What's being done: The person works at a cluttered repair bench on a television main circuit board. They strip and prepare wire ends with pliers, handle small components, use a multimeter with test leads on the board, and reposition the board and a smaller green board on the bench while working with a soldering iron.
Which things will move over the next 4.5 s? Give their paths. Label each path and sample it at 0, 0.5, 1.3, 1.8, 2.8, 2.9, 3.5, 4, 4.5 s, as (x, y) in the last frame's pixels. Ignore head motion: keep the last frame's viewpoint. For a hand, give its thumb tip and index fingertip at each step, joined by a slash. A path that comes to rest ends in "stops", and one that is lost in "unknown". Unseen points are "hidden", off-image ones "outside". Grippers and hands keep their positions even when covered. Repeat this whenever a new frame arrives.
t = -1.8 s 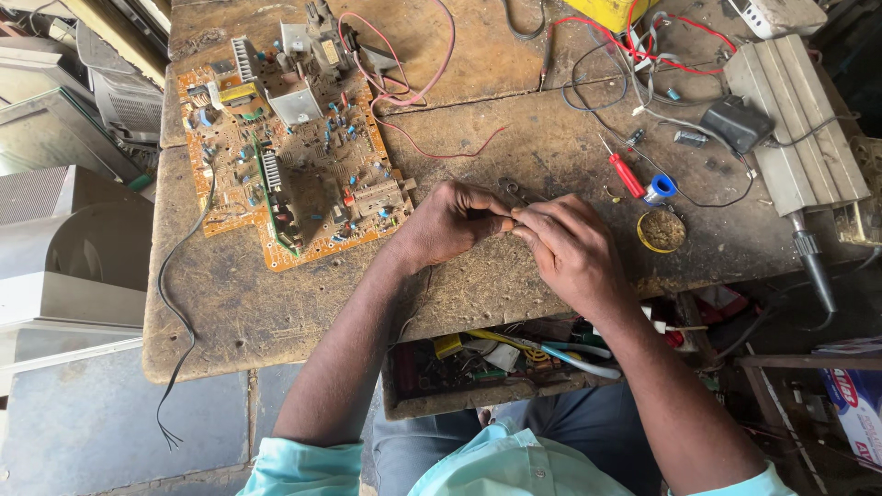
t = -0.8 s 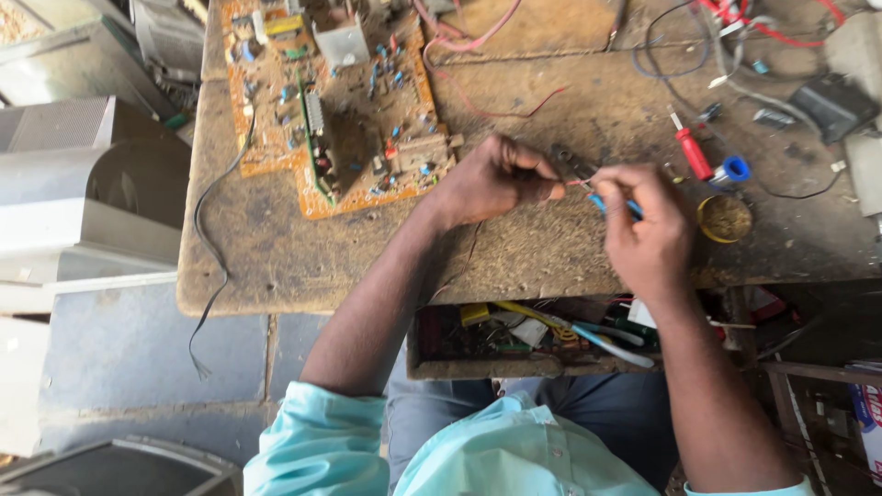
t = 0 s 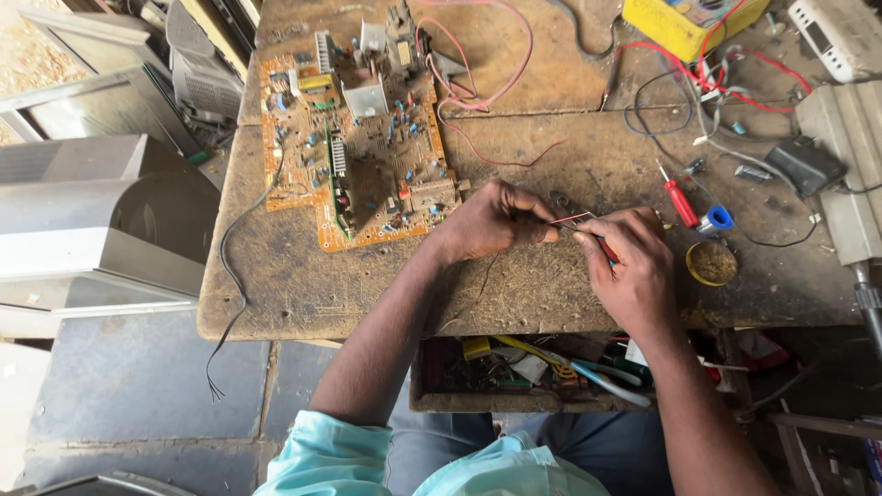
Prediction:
thin red wire with white connector: (489, 269) (556, 221) (520, 244) (551, 187) (530, 219) (527, 226) (505, 213) (521, 219) (597, 207)
left hand: (555, 238)/(561, 229) (538, 233)/(544, 226) (455, 297)/(465, 284) (411, 217)/(411, 208) (385, 252)/(364, 251) (381, 246)/(362, 236) (328, 244)/(314, 226) (265, 240)/(248, 200) (432, 270)/(419, 240)
right hand: (580, 234)/(585, 226) (584, 241)/(590, 237) (603, 237)/(611, 231) (665, 225)/(667, 229) (703, 224)/(688, 219) (697, 217)/(684, 221) (699, 225)/(676, 226) (687, 221)/(686, 230) (675, 223)/(678, 227)

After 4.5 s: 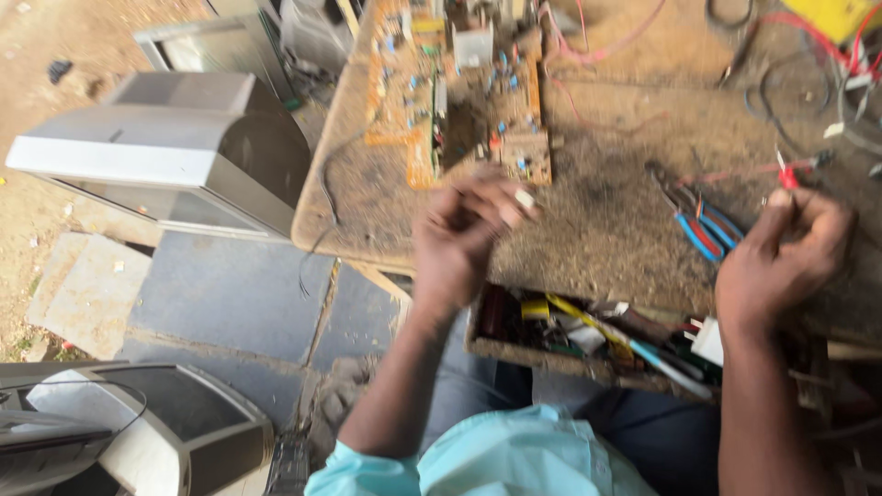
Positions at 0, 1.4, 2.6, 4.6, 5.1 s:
thin red wire with white connector: (696, 179) (682, 194) hidden hidden hidden
left hand: (514, 211)/(507, 182) (576, 246)/(587, 227) (479, 267)/(477, 247) unknown
right hand: (779, 216)/(782, 221) (742, 200)/(749, 193) (700, 333)/(700, 302) outside outside

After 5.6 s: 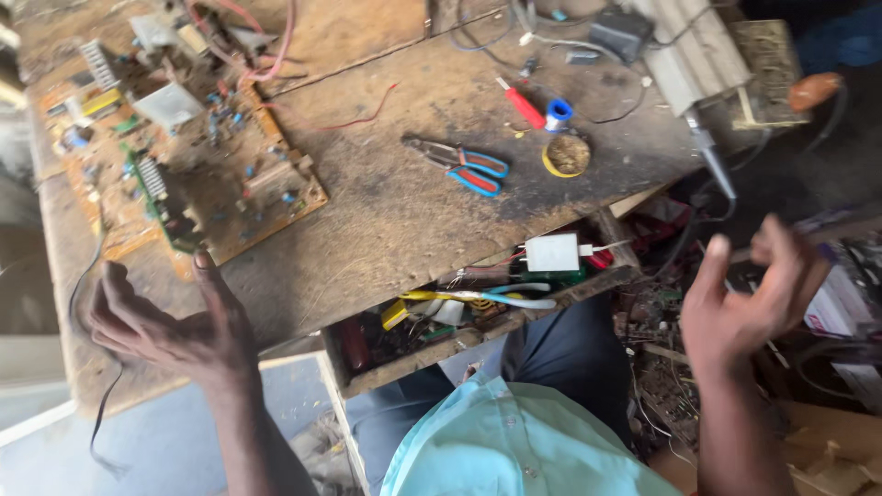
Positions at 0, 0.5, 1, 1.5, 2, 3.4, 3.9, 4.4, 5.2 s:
soldering iron: (711, 158) (715, 153) (751, 235) (723, 204) (689, 166) (807, 170) hidden hidden hidden
television main circuit board: (186, 158) (186, 158) (186, 158) (186, 158) (186, 158) (186, 158) (186, 158) (197, 153) (252, 200)
left hand: (211, 262)/(121, 266) (229, 258)/(171, 262) (228, 257)/(187, 263) (232, 256)/(193, 261) (285, 242)/(186, 222) (283, 244)/(186, 222) (271, 230)/(152, 219) (225, 211)/(193, 204) (341, 252)/(297, 246)
right hand: (719, 247)/(756, 231) (719, 180)/(742, 166) (841, 281)/(828, 277) (803, 273)/(801, 265) (719, 173)/(729, 159) (861, 194)/(842, 200) unknown

